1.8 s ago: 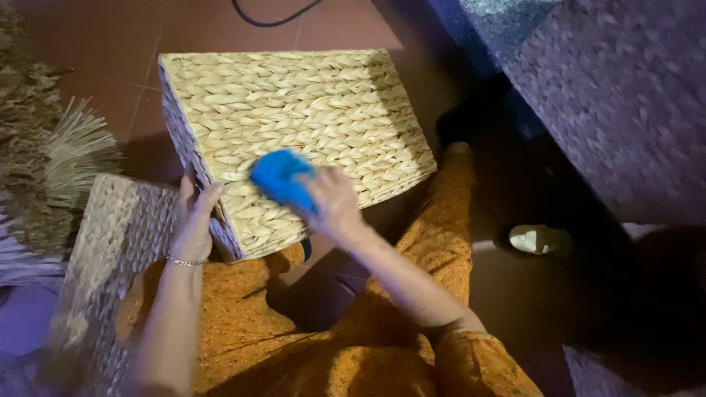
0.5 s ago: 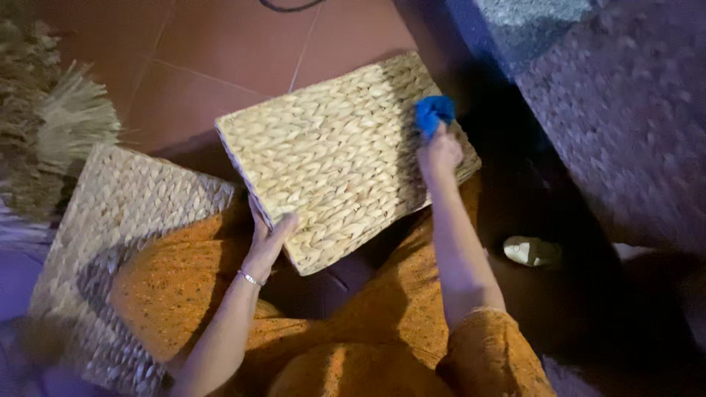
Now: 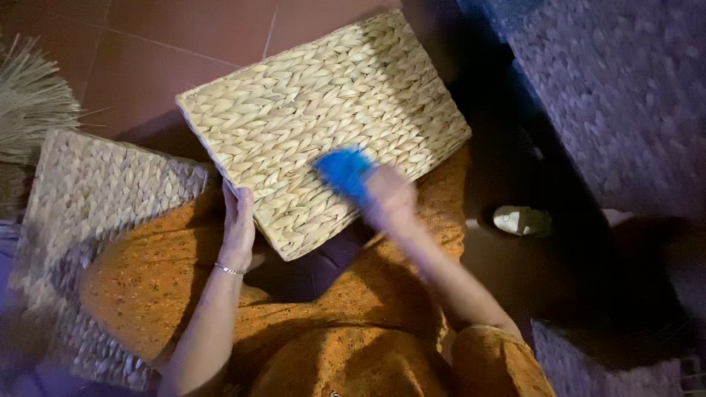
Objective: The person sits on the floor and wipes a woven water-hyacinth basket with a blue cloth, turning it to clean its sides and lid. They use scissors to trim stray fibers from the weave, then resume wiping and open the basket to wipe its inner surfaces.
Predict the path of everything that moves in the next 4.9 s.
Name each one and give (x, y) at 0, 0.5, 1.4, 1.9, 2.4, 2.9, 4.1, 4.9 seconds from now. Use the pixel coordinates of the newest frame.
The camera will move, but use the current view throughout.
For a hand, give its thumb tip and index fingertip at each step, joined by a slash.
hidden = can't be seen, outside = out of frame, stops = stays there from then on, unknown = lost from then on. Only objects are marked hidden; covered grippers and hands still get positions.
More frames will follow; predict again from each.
blue cloth: (345, 173) (357, 160) (329, 99) (358, 35) (290, 170) (454, 108) (323, 162) (384, 124)
left hand: (245, 188)/(230, 169) (243, 177)/(229, 161) (215, 135)/(204, 122) (235, 146)/(217, 134) (219, 144)/(208, 132) (221, 137)/(206, 125) (219, 133)/(208, 119) (201, 138)/(207, 118)
right hand: (379, 185)/(376, 185) (353, 176)/(364, 167) (318, 119)/(323, 108) (357, 41)/(376, 42) (295, 205)/(289, 174) (439, 122)/(461, 105) (332, 180)/(329, 169) (375, 136)/(386, 133)

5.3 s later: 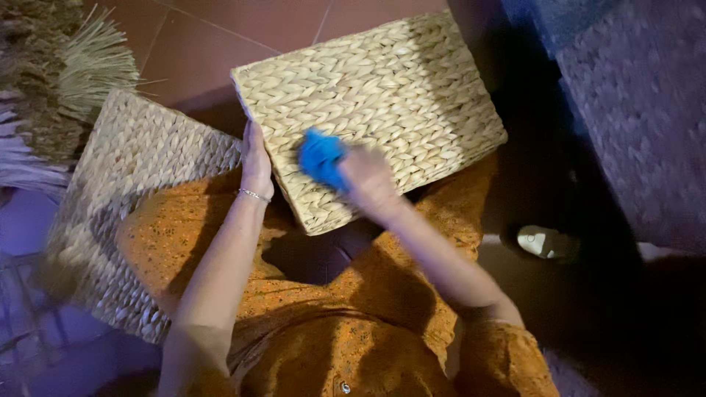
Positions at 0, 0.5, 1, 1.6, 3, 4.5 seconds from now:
blue cloth: (323, 158) (454, 76) (333, 50) (432, 120) (455, 162) outside
pale woven water-hyacinth basket: (367, 119) (361, 128) (362, 129) (355, 129) (354, 124) (133, 33)
left hand: (252, 118)/(260, 107) (239, 79)/(228, 77) (237, 89)/(228, 83) (240, 96)/(233, 83) (278, 173)/(257, 155) outside
right hand: (353, 175)/(341, 167) (438, 87)/(454, 86) (355, 68)/(349, 59) (430, 134)/(442, 129) (442, 180)/(452, 171) outside

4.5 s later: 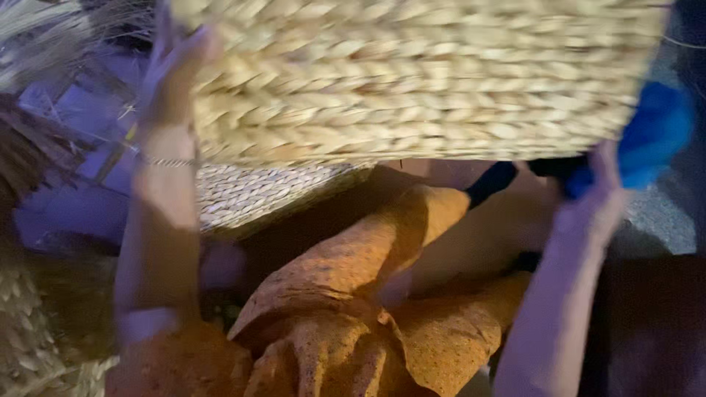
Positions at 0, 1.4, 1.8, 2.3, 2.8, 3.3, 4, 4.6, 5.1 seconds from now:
blue cloth: (651, 135) (425, 125) (425, 119) (388, 110) (234, 167) (412, 113) outside outside outside
pale woven water-hyacinth basket: (419, 72) (244, 99) (222, 106) (207, 89) (226, 68) (294, 105) (438, 164) stops
left hand: (220, 22)/outside (142, 177)/(144, 169) (138, 178)/(141, 169) (204, 189)/(210, 184) (227, 195)/(234, 190) (249, 175)/(251, 168) (399, 177)/(398, 161) outside outside
right hand: (604, 140)/(632, 117) (411, 134)/(419, 125) (411, 132)/(423, 122) (373, 137)/(390, 116) (259, 207)/(244, 193) (410, 139)/(424, 130) outside outside outside

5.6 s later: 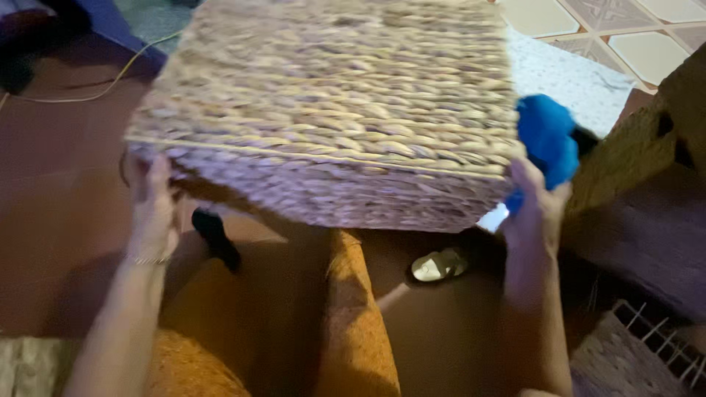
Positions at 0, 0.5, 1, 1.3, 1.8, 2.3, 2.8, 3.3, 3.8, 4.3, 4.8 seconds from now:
blue cloth: (546, 141) (354, 151) (325, 163) (313, 174) (205, 328) (258, 264) (320, 207) (190, 336) (300, 180) (250, 273) (261, 238)
pale woven water-hyacinth basket: (31, 368) (31, 368) (31, 368) (31, 368) (31, 368) (31, 368) (31, 368) (31, 368) (31, 368) outside outside
tan woven water-hyacinth basket: (331, 116) (238, 243) (259, 266) (255, 269) (270, 271) (260, 274) (253, 270) (258, 262) (239, 272) (222, 260) (222, 260)
left hand: (158, 158)/(159, 149) (101, 286)/(67, 287) (170, 296)/(114, 301) (171, 303)/(122, 305) (144, 350)/(150, 335) (179, 362)/(173, 360) (182, 366)/(176, 357) (188, 375)/(202, 357) (190, 362)/(182, 352) (152, 327)/(152, 320) (83, 323)/(82, 327)
right hand: (517, 164)/(536, 137) (345, 158)/(349, 148) (321, 171)/(327, 160) (310, 199)/(317, 177) (232, 339)/(222, 335) (273, 297)/(264, 283) (330, 221)/(329, 208) (220, 343)/(202, 336) (302, 196)/(311, 184) (268, 282)/(256, 278) (269, 258)/(270, 249)

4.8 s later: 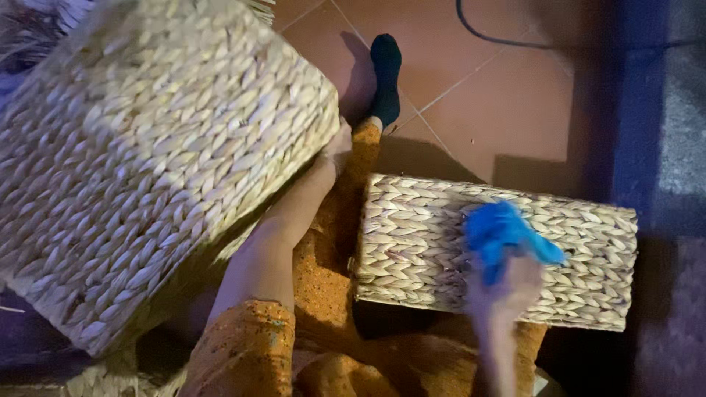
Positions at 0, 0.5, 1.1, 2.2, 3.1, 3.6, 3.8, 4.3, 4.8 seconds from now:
blue cloth: (502, 235) (570, 263) (372, 284) (587, 344) (574, 312) (376, 240) (475, 231) (457, 236) (522, 293)
pale woven water-hyacinth basket: (154, 165) (196, 168) (224, 194) stops
tan woven water-hyacinth basket: (494, 251) (494, 251) (494, 286) (488, 301) (489, 300) (480, 277) stops
left hand: (343, 138)/(330, 124) (333, 127)/(331, 107) (339, 193)/(353, 179) (346, 210)/(337, 181) (352, 212)/(345, 183) (333, 199)/(345, 193) (336, 203)/(349, 197) (334, 198)/(352, 196) (335, 203)/(360, 198)
right hand: (482, 254)/(495, 254) (557, 284)/(575, 285) (375, 309)/(372, 292) (555, 333)/(579, 334) (554, 305)/(570, 312) (363, 249)/(369, 234) (473, 241)/(467, 234) (425, 243)/(432, 232) (523, 330)/(523, 309)

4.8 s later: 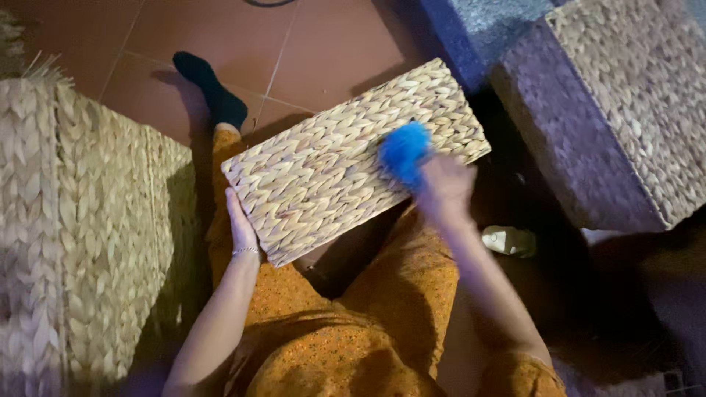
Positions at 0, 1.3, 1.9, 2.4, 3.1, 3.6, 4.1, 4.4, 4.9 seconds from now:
blue cloth: (405, 153) (411, 139) (346, 140) (402, 152) stops
tan woven water-hyacinth basket: (355, 162) (325, 153) hidden hidden (321, 172) (367, 165) (374, 167) stops
black scissors: hidden outside outside outside outside (495, 270) (371, 193) (365, 187) (360, 187)
left hand: (228, 192)/(254, 178) (258, 150)/(254, 155) unknown
right hand: (438, 185)/(427, 169) (387, 155)/(399, 138) (303, 159)/(316, 126) outside outside (501, 274)/(488, 261) (384, 189)/(344, 199) (382, 188)/(340, 203) (362, 189)/(336, 205)

